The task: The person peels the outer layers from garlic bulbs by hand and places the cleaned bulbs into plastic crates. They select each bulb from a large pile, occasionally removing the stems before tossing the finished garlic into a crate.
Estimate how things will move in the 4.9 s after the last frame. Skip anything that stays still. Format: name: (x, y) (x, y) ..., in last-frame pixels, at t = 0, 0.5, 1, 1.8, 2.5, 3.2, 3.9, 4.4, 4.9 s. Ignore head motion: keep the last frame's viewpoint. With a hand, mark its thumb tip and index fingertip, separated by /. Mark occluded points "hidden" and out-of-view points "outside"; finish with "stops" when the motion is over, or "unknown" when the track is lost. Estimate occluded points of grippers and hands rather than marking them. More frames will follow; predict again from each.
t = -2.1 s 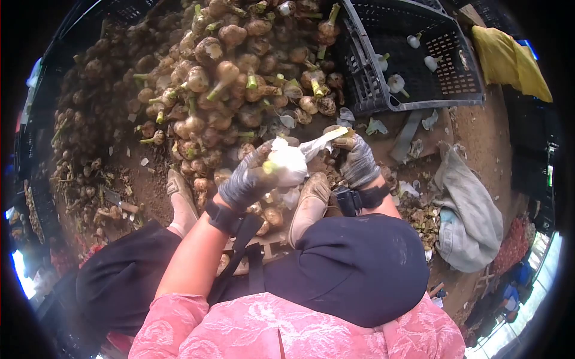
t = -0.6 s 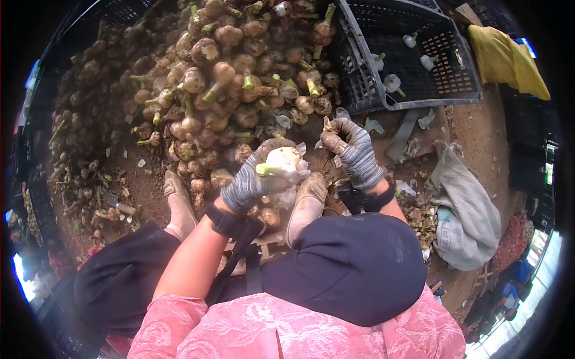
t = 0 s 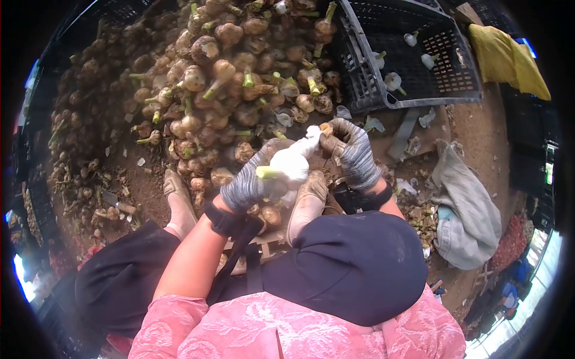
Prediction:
white garlic bulb with green stem: (288, 166) (289, 155) (272, 143) (408, 43) stops
peeled white garlic bulb: (393, 81) (393, 81) (393, 81) (393, 81) (393, 81) (393, 81) (393, 81) (395, 58) (397, 34)
peeled white garlic bulb: (378, 60) (378, 60) (378, 60) (378, 60) (378, 60) (378, 60) (378, 60) (378, 60) (416, 45)
peeled white garlic bulb: hidden hidden hidden (376, 84) (376, 84) (376, 84) outside (384, 6) (384, 6)
left hand: (297, 190)/(295, 145) (300, 177)/(286, 135) (254, 139)/(278, 136) (242, 135)/(252, 145) (247, 121)/(261, 118) (263, 126)/(259, 120) (274, 124)/(259, 121) (278, 122)/(263, 121) (275, 127)/(261, 123)
right hand: (319, 139)/(320, 134) (307, 154)/(306, 142) (313, 171)/(310, 145) (254, 133)/(254, 130) (269, 132)/(263, 114) (395, 92)/(380, 69) (417, 8)/(410, 5) (365, 67)/(369, 58) (416, 29)/(411, 28)

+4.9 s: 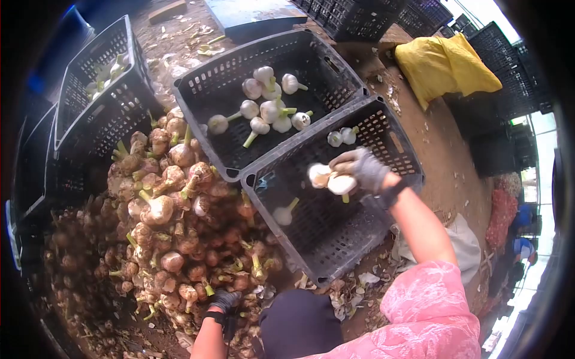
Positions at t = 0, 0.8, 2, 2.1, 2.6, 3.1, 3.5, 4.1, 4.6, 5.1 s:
peeled white garlic bulb: (348, 136) (357, 145) hidden hidden hidden hidden hidden hidden hidden hidden
peeled white garlic bulb: (320, 175) (234, 155) hidden hidden hidden hidden hidden hidden hidden hidden
peeled white garlic bulb: (341, 183) (242, 99) hidden hidden hidden hidden hidden hidden hidden hidden
garlic bulb with green stem: hidden hidden outside outside outside (242, 329) (249, 350) (251, 334) (251, 341) (231, 337)
left hand: (243, 293)/(230, 285) (242, 294)/(231, 288) outside outside outside (247, 337)/(238, 318) outside/(251, 330) (256, 346)/(247, 320) (261, 354)/(253, 326) (211, 336)/(229, 323)
right hand: (338, 170)/(333, 167) (368, 137)/(367, 131) outside outside outside (263, 330)/(256, 320) (289, 320)/(277, 309) (268, 334)/(265, 327) (258, 331)/(257, 325) (268, 321)/(266, 314)

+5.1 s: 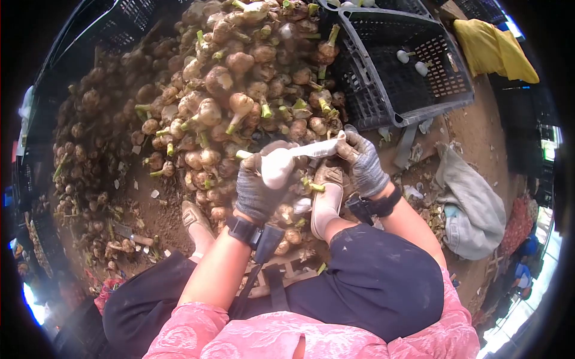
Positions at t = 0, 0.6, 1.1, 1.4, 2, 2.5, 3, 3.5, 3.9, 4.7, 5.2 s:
garlic bulb with thick green stem: hidden hidden hidden (264, 175) (285, 169) (289, 174) (288, 170) (280, 158) (276, 161) (295, 175) (291, 171)
left hand: (251, 153)/(282, 144) (257, 156)/(278, 142) (237, 148)/(244, 157) (267, 170)/(266, 160) (304, 181)/(281, 154) (300, 181)/(285, 157) (264, 161)/(291, 153) (281, 162)/(283, 144) (287, 169)/(285, 144) (306, 193)/(300, 156) (303, 184)/(289, 149)
right hand: (338, 144)/(333, 140) (311, 180)/(304, 137) (306, 139)/(299, 127) (295, 188)/(283, 172) (290, 161)/(298, 142) (295, 162)/(291, 147) (309, 160)/(298, 144) (303, 162)/(298, 152) (312, 164)/(301, 156) (310, 180)/(311, 159) (311, 170)/(316, 160)

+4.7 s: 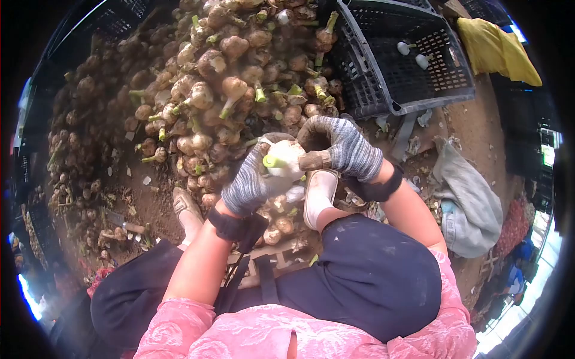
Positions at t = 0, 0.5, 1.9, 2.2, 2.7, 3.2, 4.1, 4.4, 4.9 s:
garlic bulb with thick green stem: (286, 159) (281, 154) (296, 171) (294, 163) (351, 99) hidden hidden hidden hidden
left hand: (297, 177)/(292, 139) (294, 168)/(280, 132) (307, 196)/(299, 140) (307, 187)/(297, 127) (280, 142)/(285, 137) (261, 139)/(261, 138) (292, 153)/(290, 142) (291, 153)/(288, 147) (255, 148)/(248, 145)
right hand: (301, 164)/(303, 142) (302, 153)/(308, 143) (327, 120)/(327, 117) (344, 152)/(338, 128) (366, 121)/(337, 97) (387, 16)/(370, 6) (297, 128)/(264, 145) (292, 134)/(262, 148) (290, 144)/(274, 149)

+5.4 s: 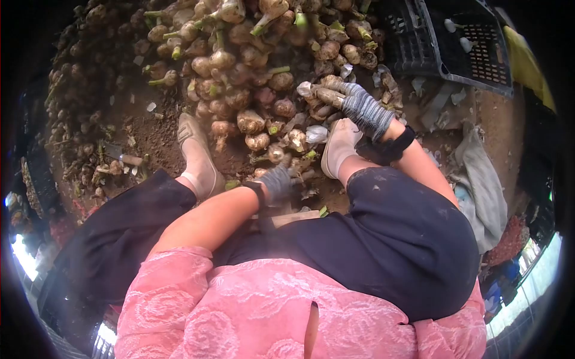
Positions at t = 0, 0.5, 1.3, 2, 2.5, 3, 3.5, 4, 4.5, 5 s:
purple-tinged garlic bulb with green stem: hidden hidden (309, 83) (324, 74) (318, 67) (311, 55) (311, 57) (336, 55) (341, 34) hidden
left hand: (293, 194)/(309, 184) (283, 133)/(289, 126) (325, 103)/(315, 71) (346, 102)/(325, 48) (315, 62)/(330, 51) (316, 52)/(328, 46) (318, 82)/(313, 43) (328, 36)/(340, 38) (357, 158)/outside unknown
right hand: (321, 92)/(315, 90) (336, 83)/(329, 83) (356, 62)/(347, 62) (350, 62)/(339, 45) (350, 74)/(343, 49) (346, 74)/(342, 51) (385, 75)/(387, 66) (357, 60)/(355, 47) unknown

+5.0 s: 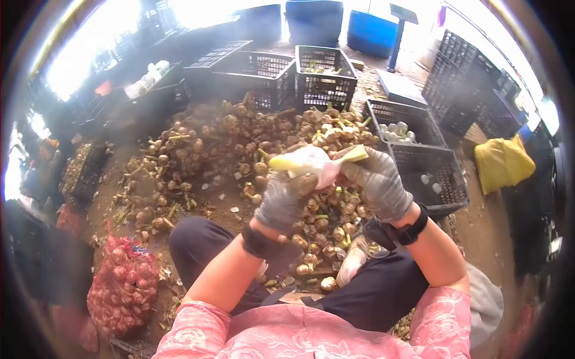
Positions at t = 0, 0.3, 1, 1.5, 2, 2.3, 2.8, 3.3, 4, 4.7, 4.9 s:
purple-tinged garlic bulb with green stem: (308, 166) (335, 186) (349, 181) (352, 191) (345, 191) (332, 192) (367, 205) (384, 118) hidden hidden hidden
unpeeled brown garlic bulb: hidden hidden hidden hidden hidden hidden hidden hidden (282, 198) (296, 210) (311, 204)
left hand: (321, 175)/(319, 155) (338, 198)/(339, 177) (358, 192)/(350, 170) (350, 192)/(347, 181) (336, 180)/(347, 187) (324, 180)/(336, 185) (344, 199)/(347, 199) (334, 199)/(333, 201) (286, 197)/(277, 191) (303, 215)/(295, 204) (321, 213)/(312, 196)
right hand: (347, 161)/(342, 158) (401, 156)/(398, 153) (363, 183)/(366, 183) (361, 184)/(358, 184) (361, 188)/(358, 185) (370, 219)/(369, 211) (365, 200)/(363, 197) (377, 137)/(374, 139) (344, 197)/(339, 190) (347, 232)/(348, 225) (344, 206)/(344, 213)

